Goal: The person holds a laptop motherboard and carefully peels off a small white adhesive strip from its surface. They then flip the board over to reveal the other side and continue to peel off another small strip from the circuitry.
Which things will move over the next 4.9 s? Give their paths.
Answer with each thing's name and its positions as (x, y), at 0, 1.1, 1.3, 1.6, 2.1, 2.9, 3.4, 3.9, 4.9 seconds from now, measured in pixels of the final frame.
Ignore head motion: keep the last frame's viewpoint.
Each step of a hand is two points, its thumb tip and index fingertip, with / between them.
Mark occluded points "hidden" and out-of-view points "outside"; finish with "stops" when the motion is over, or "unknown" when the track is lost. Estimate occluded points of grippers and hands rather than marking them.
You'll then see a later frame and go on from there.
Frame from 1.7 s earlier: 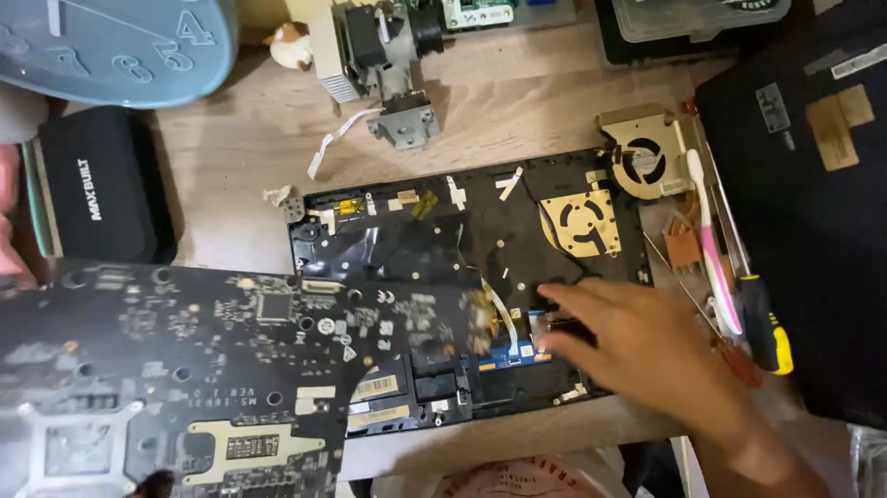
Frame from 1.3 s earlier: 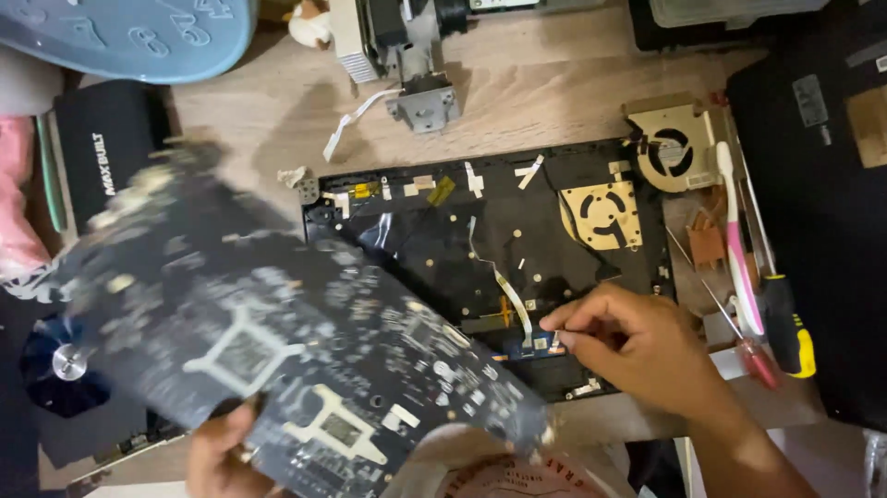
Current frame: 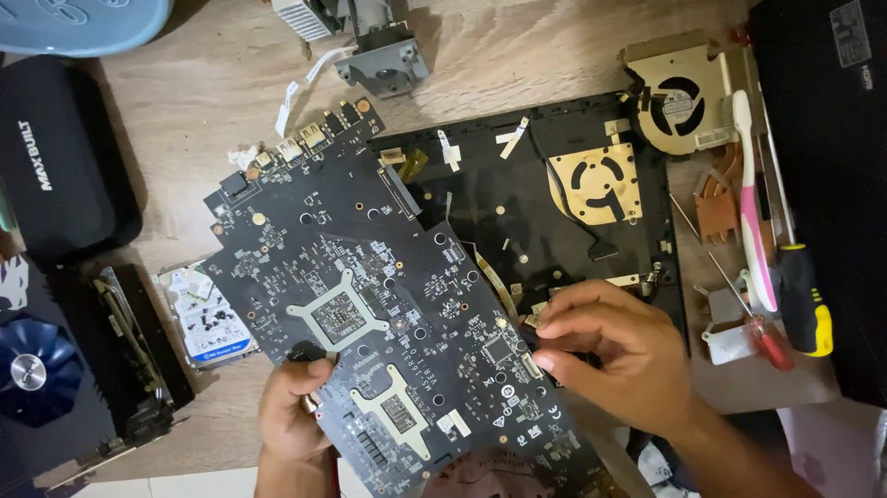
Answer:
black laptop motherboard: (380, 295) (386, 314) (390, 317) (382, 307) (378, 306) (344, 320) (354, 311) (355, 308) (356, 296)
short flat ribbon cable: (531, 336) hidden hidden hidden hidden (529, 331) (528, 330) (535, 321) (537, 316)
left hand: (322, 387)/(331, 387) (344, 393)/(341, 379) (346, 394)/(344, 373) (338, 413)/(340, 408) (353, 417)/(340, 402) (331, 434)/(292, 401) (307, 408)/(304, 397) (314, 402)/(307, 391) (327, 388)/(305, 374)
right hand: (539, 359)/(540, 331) (537, 345)/(533, 329) (541, 342)/(534, 329) (552, 353)/(537, 323) (550, 355)/(536, 320) (543, 343)/(555, 344) (551, 328)/(530, 336) (547, 329)/(520, 312) (546, 307)/(528, 317)

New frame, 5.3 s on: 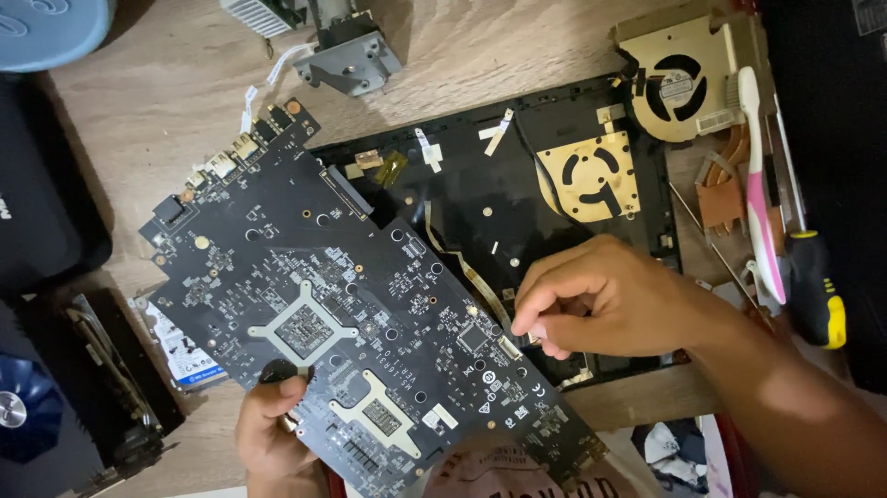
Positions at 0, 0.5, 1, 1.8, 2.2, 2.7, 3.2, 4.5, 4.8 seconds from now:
black laptop motherboard: (345, 306) (347, 305) (350, 305) (355, 308) (352, 310) (322, 298) (343, 273) (353, 267) (340, 284)
short flat ribbon cable: (528, 336) (527, 342) (525, 345) hidden hidden (504, 347) (521, 344) (488, 325) (490, 328)
left hand: (321, 401)/(297, 394) (317, 401)/(298, 391) (313, 402)/(300, 397) (341, 416)/(306, 390) (336, 416)/(307, 393) (296, 392)/(271, 383) (296, 359)/(285, 351) (267, 317)/(220, 288) (310, 318)/(297, 282)
right hand: (534, 329)/(520, 339) (525, 333)/(520, 343) (525, 336)/(518, 345) (534, 342)/(507, 332) (536, 342)/(511, 333) (516, 361)/(495, 339) (527, 354)/(502, 336) (501, 340)/(472, 316) (497, 343)/(473, 321)

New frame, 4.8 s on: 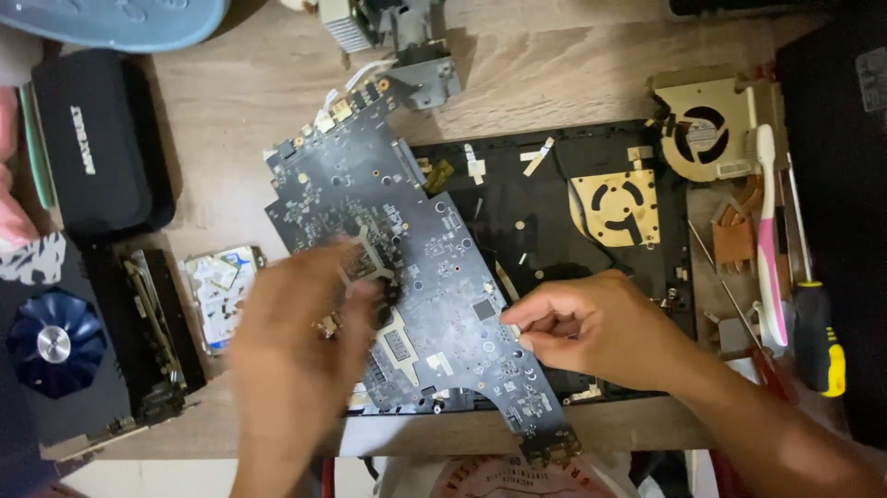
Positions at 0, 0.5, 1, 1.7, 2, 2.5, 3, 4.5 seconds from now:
black laptop motherboard: (399, 264) (387, 258) (383, 260) (386, 256) (384, 256) stops
short flat ribbon cable: (517, 331) (519, 327) (514, 330) (539, 328) (539, 332) (524, 330) stops
left hand: (370, 290)/(363, 257) (490, 324)/(503, 318) (494, 312)/(498, 321) (500, 308)/(503, 309) (499, 308)/(502, 311) (496, 310)/(498, 312) (493, 312)/(495, 317) (496, 312)/(495, 319)
right hand: (522, 346)/(503, 322) (527, 345)/(521, 321) (526, 339)/(519, 321) (544, 323)/(548, 319) (548, 341)/(568, 336) (529, 331)/(524, 317) (524, 334)/(536, 317) (519, 333)/(529, 301)

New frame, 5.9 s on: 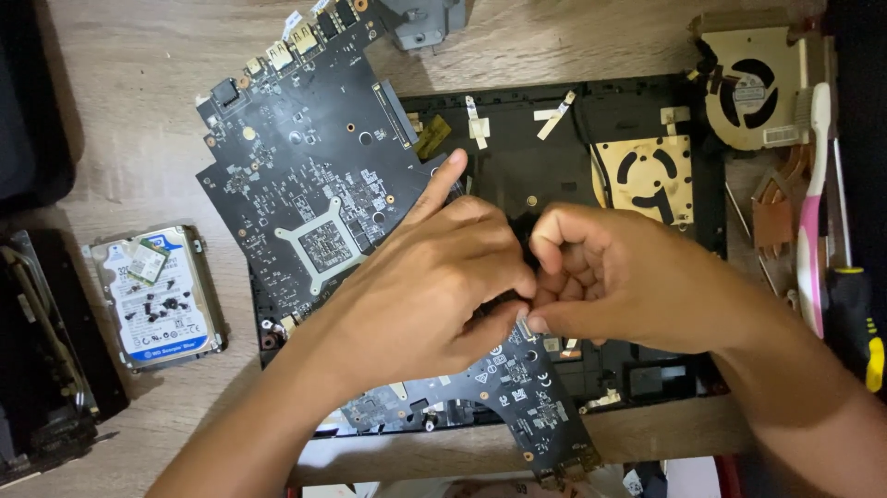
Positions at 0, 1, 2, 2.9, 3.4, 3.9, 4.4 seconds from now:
short flat ribbon cable: (531, 324) hidden hidden (535, 321) (533, 322) (536, 322) (569, 332)
left hand: (521, 307)/(522, 305) (535, 332)/(542, 269) (539, 320)/(520, 302) (494, 309)/(504, 320) (491, 305)/(503, 315) (496, 310)/(497, 321) (501, 307)/(501, 321)
right hand: (529, 329)/(557, 294) (539, 322)/(553, 299) (531, 327)/(556, 291) (537, 320)/(566, 296) (538, 314)/(559, 293) (544, 329)/(541, 312) (594, 358)/(552, 313)

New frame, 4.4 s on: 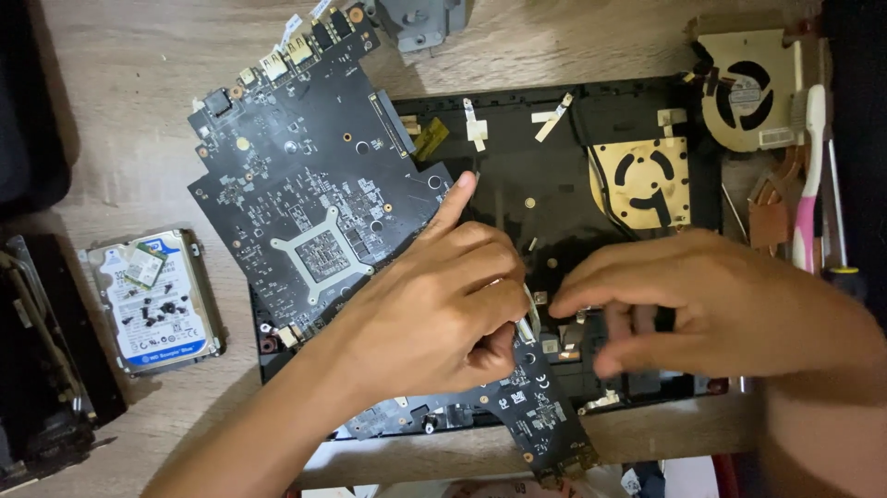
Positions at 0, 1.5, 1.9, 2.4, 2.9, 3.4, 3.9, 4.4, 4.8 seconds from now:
short flat ribbon cable: (570, 336) (576, 312) (561, 311) (577, 353) (570, 334) (546, 332) (539, 330) stops
left hand: (503, 311)/(502, 326) (506, 312)/(507, 332) (509, 327)/(519, 335) (508, 332)/(513, 341) (505, 334)/(511, 340) (507, 326)/(517, 333) (503, 323)/(501, 337) stops
right hand: (595, 362)/(553, 317) (585, 308)/(580, 297) (563, 311)/(536, 278) (587, 346)/(603, 341) (579, 336)/(555, 329) (553, 327)/(548, 331) (547, 332)/(564, 303) (549, 327)/(559, 300) (548, 324)/(558, 296)

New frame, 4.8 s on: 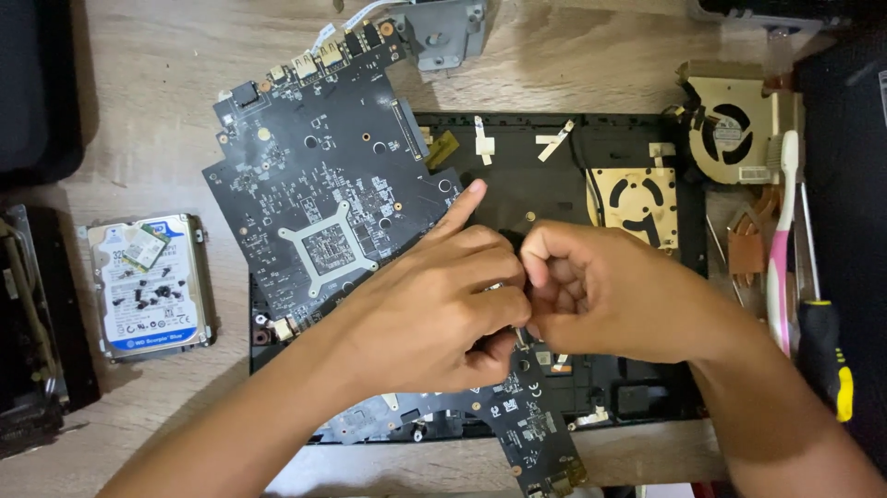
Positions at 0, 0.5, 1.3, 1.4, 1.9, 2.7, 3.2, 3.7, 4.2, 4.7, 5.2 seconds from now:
short flat ribbon cable: (528, 333) (529, 331) (535, 332) (532, 334) (532, 333) (530, 334) (537, 326) (544, 326) (543, 334) (539, 332) (533, 337)
left hand: (497, 321)/(493, 332) (501, 319)/(499, 327) (500, 314)/(508, 326) (501, 313)/(513, 323) (501, 312)/(509, 322) (504, 315)/(511, 323) (505, 321)/(511, 325) (503, 320)/(513, 327) (508, 323)/(515, 331) (503, 327)/(504, 337) (503, 329)/(508, 331)
right hand: (539, 331)/(551, 302) (538, 327)/(548, 301) (553, 328)/(536, 338) (553, 328)/(536, 343) (534, 340)/(545, 338) (536, 341)/(546, 340) (552, 340)/(533, 309) (553, 319)/(537, 321) (552, 326)/(531, 330) (541, 325)/(556, 295) (546, 323)/(551, 293)

